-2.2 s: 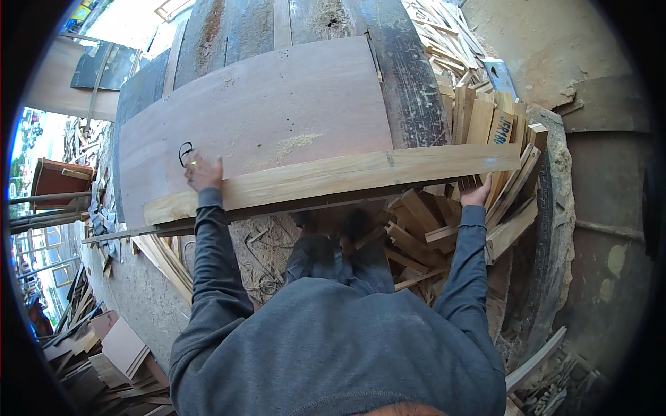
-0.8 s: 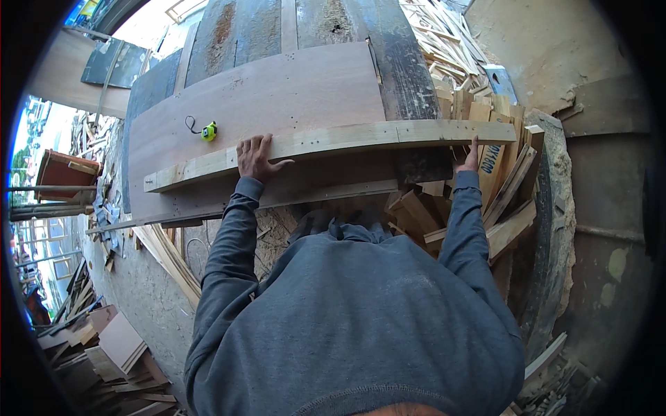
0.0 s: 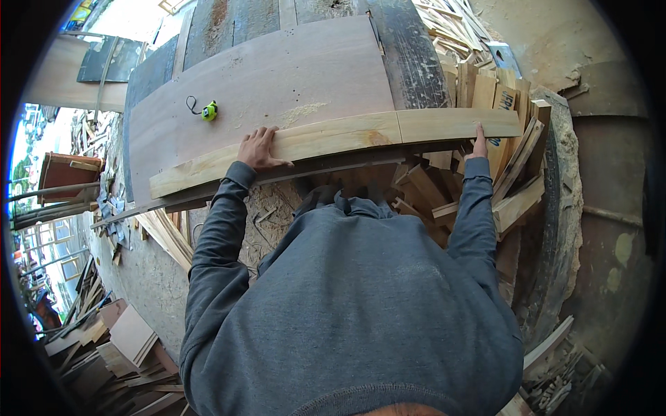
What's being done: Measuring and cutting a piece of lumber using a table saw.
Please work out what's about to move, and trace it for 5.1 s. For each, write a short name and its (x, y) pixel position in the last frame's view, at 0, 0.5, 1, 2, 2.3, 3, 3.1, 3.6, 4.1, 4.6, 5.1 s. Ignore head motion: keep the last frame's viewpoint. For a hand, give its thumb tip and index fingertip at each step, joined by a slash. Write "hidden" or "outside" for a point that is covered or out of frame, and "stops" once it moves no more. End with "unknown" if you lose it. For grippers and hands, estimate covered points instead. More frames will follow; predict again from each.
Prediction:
long wooden beam: (314, 140) (315, 141) (316, 155) (307, 87) (306, 87) (304, 88) (304, 86) (307, 91) (307, 87) (303, 75) (289, 66)
plywood saw sled: (258, 99) (258, 99) (258, 99) (265, 39) (263, 40) (264, 41) (263, 41) (266, 41) (269, 35) (267, 27) (265, 22)
left hand: (287, 164)/(278, 129) (285, 166)/(285, 125) (305, 179)/(295, 131) (281, 90)/(283, 58) (280, 88)/(283, 58) (281, 89)/(284, 60) (281, 90)/(283, 60) (296, 104)/(292, 59) (297, 95)/(293, 51) (298, 79)/(292, 38) (295, 68)/(290, 29)
right hand: (478, 123)/(475, 125) (483, 127)/(477, 129) (477, 134)/(471, 133) (451, 68)/(452, 82) (452, 67)/(452, 80) unknown

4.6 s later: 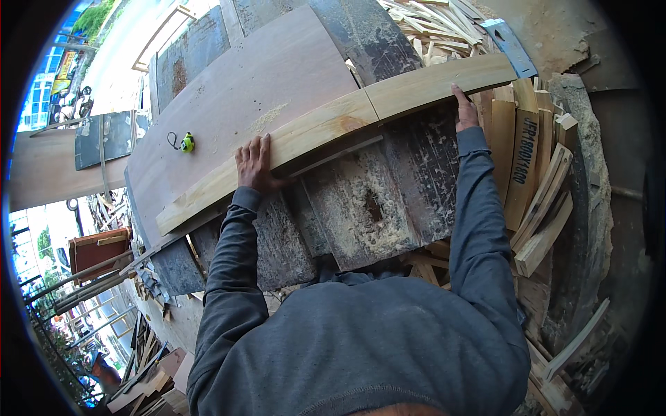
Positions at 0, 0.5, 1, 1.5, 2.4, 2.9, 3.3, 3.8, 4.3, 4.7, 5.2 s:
long wooden beam: (299, 136) (280, 131) (257, 119) (261, 147) (349, 197) (346, 214) stops
short wooden offcut: hidden (439, 71) (465, 174) (541, 248) (548, 230) stops
green tape measure: (187, 142) (187, 142) (187, 142) (187, 142) (187, 142) (219, 199) (242, 199) (310, 288) (272, 233) stops
dark pencil: hidden hidden hidden hidden hidden hidden hidden (326, 285) (512, 159) (503, 155) (397, 225)
plywood saw sled: (237, 108) (234, 100) (231, 95) (234, 115) (265, 171) (266, 180) stops
left hand: (292, 178)/(267, 135) (285, 165)/(262, 121) (275, 143)/(251, 109) (282, 175)/(266, 150) (352, 243)/(331, 209) (228, 213)/(209, 204) (240, 216)/(230, 206) (314, 299)/(310, 275) (282, 240)/(278, 236) stops
right hand: (452, 86)/(453, 85) (448, 75)/(451, 75) (498, 185)/(487, 174) (566, 264)/(561, 254) (569, 411)/(595, 378) unknown

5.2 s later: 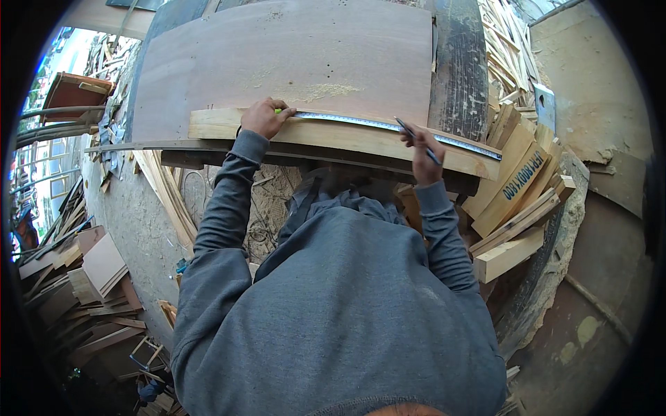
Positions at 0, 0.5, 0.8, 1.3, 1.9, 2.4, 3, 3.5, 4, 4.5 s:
green tape measure: (278, 110) (279, 113) (279, 112) (279, 112) (310, 151) (281, 142) (231, 133) (265, 128) (315, 114) (371, 120)
dark pencil: (418, 141) (366, 124) (369, 124) (370, 125) (386, 131) (295, 176) (250, 143) (281, 134) (322, 126) (382, 132)
left hand: (294, 111)/(285, 111) (296, 112)/(288, 113) (296, 112)/(288, 114) (297, 113)/(289, 115) (331, 160)/(327, 155) (307, 146)/(310, 148) (241, 123)/(252, 119) (182, 117)/(183, 116) (197, 116)/(197, 116) (197, 116)/(198, 116)
right hand: (419, 132)/(408, 127) (350, 119)/(351, 112) (352, 121)/(352, 114) (352, 121)/(352, 116) (372, 117)/(368, 106) (285, 196)/(274, 165) (246, 142)/(244, 114) (277, 133)/(273, 122) (320, 127)/(313, 113) (381, 129)/(377, 112)

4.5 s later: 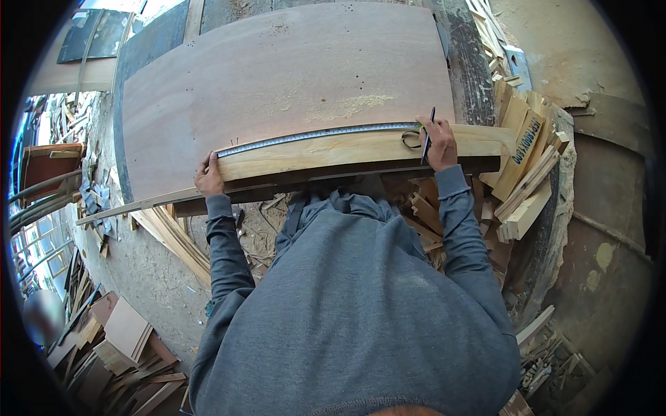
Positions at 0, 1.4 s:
left hand: (213, 153)/(211, 153) (198, 130)/(180, 127)

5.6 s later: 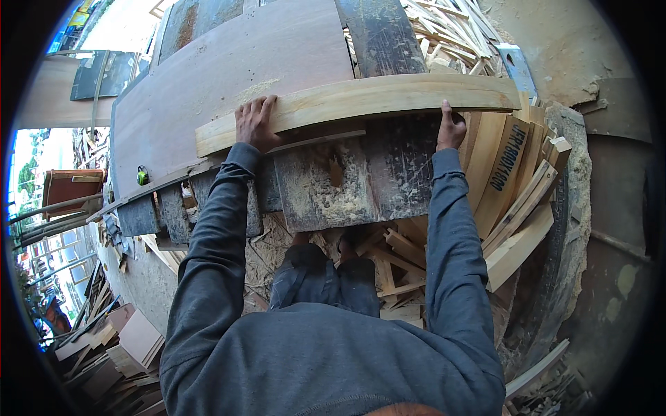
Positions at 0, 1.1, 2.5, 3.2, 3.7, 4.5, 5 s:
long wooden beam: (354, 98) (352, 100) (357, 100) (358, 98) (355, 94) (348, 52) (343, 33)
plywood saw sled: (227, 83) (229, 83) (233, 82) (234, 81) (232, 74) (233, 44) (227, 30)
left hand: (280, 129)/(274, 96) (291, 146)/(281, 95) (289, 147)/(285, 97) (291, 147)/(286, 96) (289, 141)/(285, 90) (287, 99)/(282, 52) (286, 78)/(281, 34)
right hand: (444, 102)/(447, 110) (459, 101)/(450, 113) (455, 100)/(448, 112) (454, 102)/(449, 114) (433, 138)/(445, 144) stops

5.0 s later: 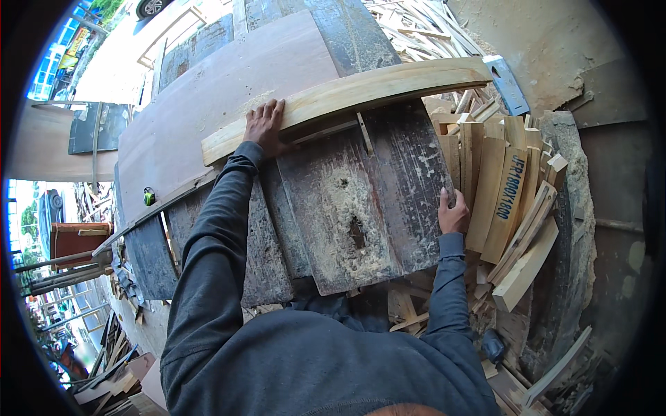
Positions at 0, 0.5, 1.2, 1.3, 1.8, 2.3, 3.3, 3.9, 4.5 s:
long wooden beam: (343, 93) (332, 85) (354, 137) (365, 167) (369, 201) (368, 202) (377, 216) stops
plywood saw sled: (226, 97) (213, 100) (225, 137) (231, 159) (244, 202) stops
left hand: (294, 145)/(282, 100) (282, 118)/(261, 89) (302, 152)/(278, 151) (320, 192)/(289, 176) (318, 233)/(314, 209) (306, 227)/(291, 207) (311, 256)/(308, 223) stops
right hand: (443, 189)/(454, 190) (436, 181)/(447, 182) (461, 175)/(459, 180) (480, 175)/(469, 176) (485, 167)/(475, 165) (482, 162)/(471, 167) (473, 192)/(468, 188) (476, 195)/(470, 193) (477, 197)/(471, 195)

